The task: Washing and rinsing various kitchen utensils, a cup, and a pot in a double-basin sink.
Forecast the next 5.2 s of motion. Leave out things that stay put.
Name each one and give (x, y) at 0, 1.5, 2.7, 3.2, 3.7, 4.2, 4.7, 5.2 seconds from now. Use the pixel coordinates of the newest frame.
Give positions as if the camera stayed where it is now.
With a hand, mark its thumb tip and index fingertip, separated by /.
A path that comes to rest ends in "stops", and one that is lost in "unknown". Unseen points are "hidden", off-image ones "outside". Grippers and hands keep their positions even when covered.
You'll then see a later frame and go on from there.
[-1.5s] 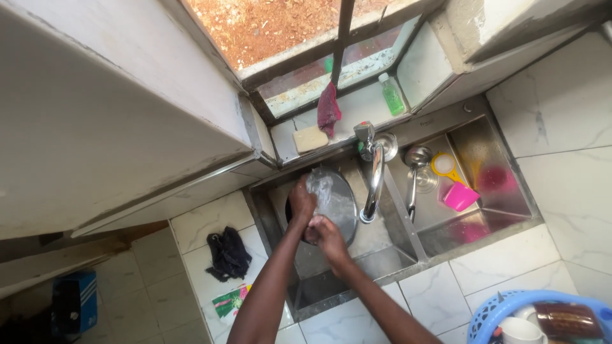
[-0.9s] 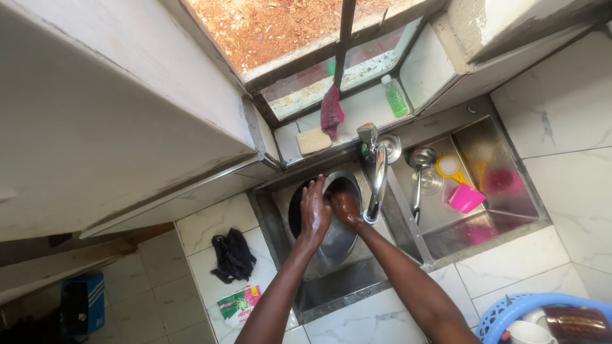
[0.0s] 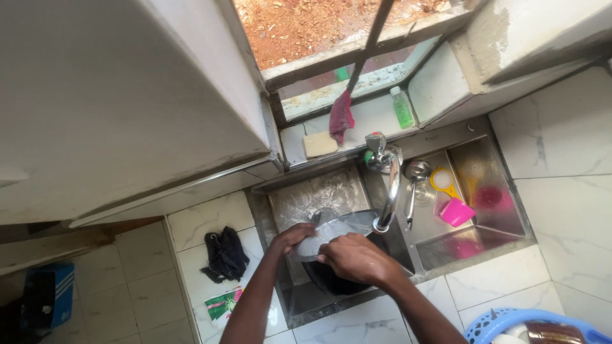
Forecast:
large black pot with silver interior: (339, 253) (337, 248) (350, 223) (345, 221) (344, 214) (345, 208) (348, 234) (339, 213)
left hand: (318, 234)/(320, 227) (337, 214)/(351, 200) (353, 212)/(356, 186) (350, 208)/(353, 184) (345, 206)/(344, 179) (357, 195)/(358, 175) (327, 201)/(332, 186) (346, 201)/(358, 175)
right hand: (321, 259)/(335, 266) (354, 199)/(349, 209) (352, 218)/(346, 209) (347, 219)/(344, 206) (348, 231)/(342, 227) (343, 226)/(346, 216) (332, 192)/(329, 211) (337, 214)/(339, 217)

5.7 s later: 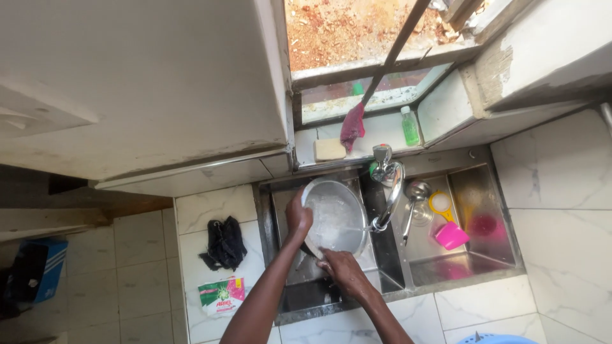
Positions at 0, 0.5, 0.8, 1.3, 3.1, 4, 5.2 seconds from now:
large black pot with silver interior: (332, 220) (331, 273) (341, 284) (353, 276) (416, 321) (314, 308) (392, 324)
left hand: (303, 210)/(308, 186) (322, 235)/(328, 237) (325, 245)/(348, 238) (325, 232)/(334, 236) (336, 279)/(329, 257) (304, 292)/(331, 292) (313, 330)/(313, 301)
right hand: (317, 263)/(322, 262) (314, 270)/(332, 275) (359, 258)/(351, 258) (408, 245)/(386, 255) (489, 326)/(458, 304) (406, 280)/(404, 271) (420, 316)/(426, 299)

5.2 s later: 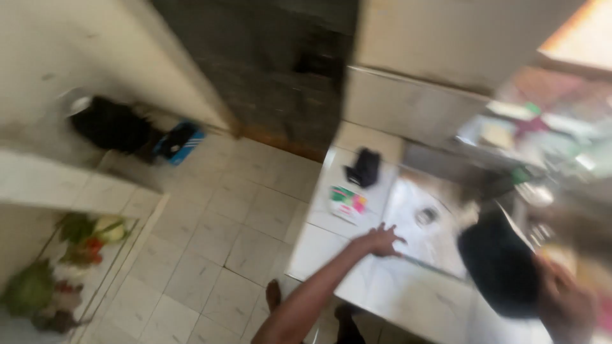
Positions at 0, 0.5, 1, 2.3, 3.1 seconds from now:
large black pot with silver interior: (502, 266) (325, 189) (198, 133) (58, 63) (85, 103)
small blackened metal pot: (79, 105) (79, 105) (79, 105) (39, 88) (35, 76)
left hand: (405, 258)/(408, 242) (211, 192)/(216, 183) (87, 146)/(92, 139) (28, 73)/(40, 86) (19, 75)/(24, 78)

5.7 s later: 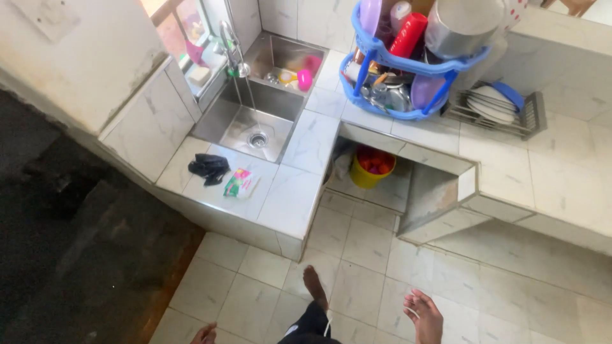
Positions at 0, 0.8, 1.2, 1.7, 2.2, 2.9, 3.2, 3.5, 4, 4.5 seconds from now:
steel ladle with black handle: (274, 79) (274, 79) (274, 79) (274, 79) (292, 85) (261, 65) (261, 64) (263, 62) (258, 81) (269, 94)
left hand: (216, 323)/(216, 317) (264, 175)/(267, 173) (266, 130)/(270, 132) (254, 85)/(255, 84) (264, 92)/(266, 96) (255, 78)/(260, 87) (254, 82)/(259, 92) (259, 79)/(264, 84) (259, 90)/(263, 92) (268, 96)/(276, 100)
right hand: (416, 294)/(413, 290) (329, 113)/(323, 118) (253, 82)/(249, 83) (267, 89)/(266, 86) (294, 92)/(295, 95) (257, 84)/(253, 83) (254, 82)/(253, 80) (257, 82)/(257, 82) (255, 86)/(250, 90) (265, 91)/(261, 96)

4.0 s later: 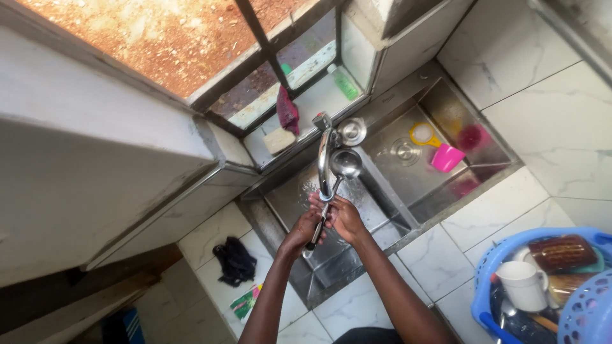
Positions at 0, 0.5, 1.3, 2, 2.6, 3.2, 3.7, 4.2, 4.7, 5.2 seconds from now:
steel ladle with black handle: (331, 196) (336, 215) (345, 252) (322, 220) (329, 198) (306, 195) (330, 204) (343, 196) (395, 217) (476, 287)
left hand: (322, 213)/(328, 217) (329, 229)/(336, 244) (342, 197)/(339, 185) (320, 201)/(329, 201) (333, 203)/(336, 225) (318, 201)/(318, 206) (323, 188)/(327, 191) (329, 210)/(325, 208) (396, 248)/(398, 231) (366, 316)/(369, 295)
right hand: (325, 195)/(316, 191) (342, 187)/(335, 184) (333, 218)/(330, 221) (318, 195)/(320, 171) (322, 192)/(333, 176) (333, 178)/(324, 181) (313, 211)/(349, 177) (374, 192)/(371, 179) (444, 281)/(439, 255) (428, 258)/(422, 254)

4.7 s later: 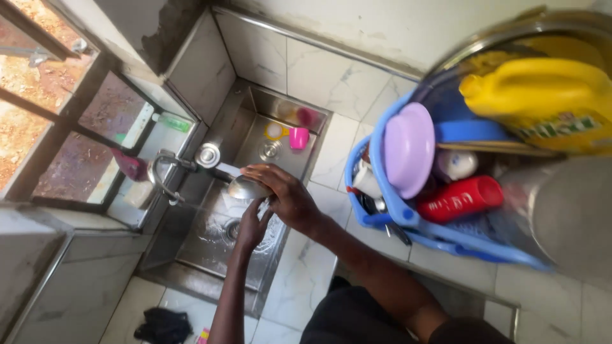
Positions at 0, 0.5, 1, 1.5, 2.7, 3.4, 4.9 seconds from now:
steel ladle with black handle: (234, 178) (334, 195) (375, 196) hidden hidden hidden hidden
pink plastic cup: (298, 139) (298, 139) (298, 139) (298, 139) (226, 188) (228, 204) (206, 212)
left hand: (273, 207)/(270, 196) (277, 269)/(276, 255) (277, 299)/(282, 289) (282, 293)/(287, 286) (219, 216)/(228, 212) (215, 204)/(206, 202) (191, 220)/(202, 210)
right hand: (271, 190)/(243, 171) (295, 198)/(291, 199) (379, 200)/(379, 188) (340, 196)/(342, 193) (231, 201)/(227, 206) (226, 188)/(221, 191) (199, 224)/(197, 204)

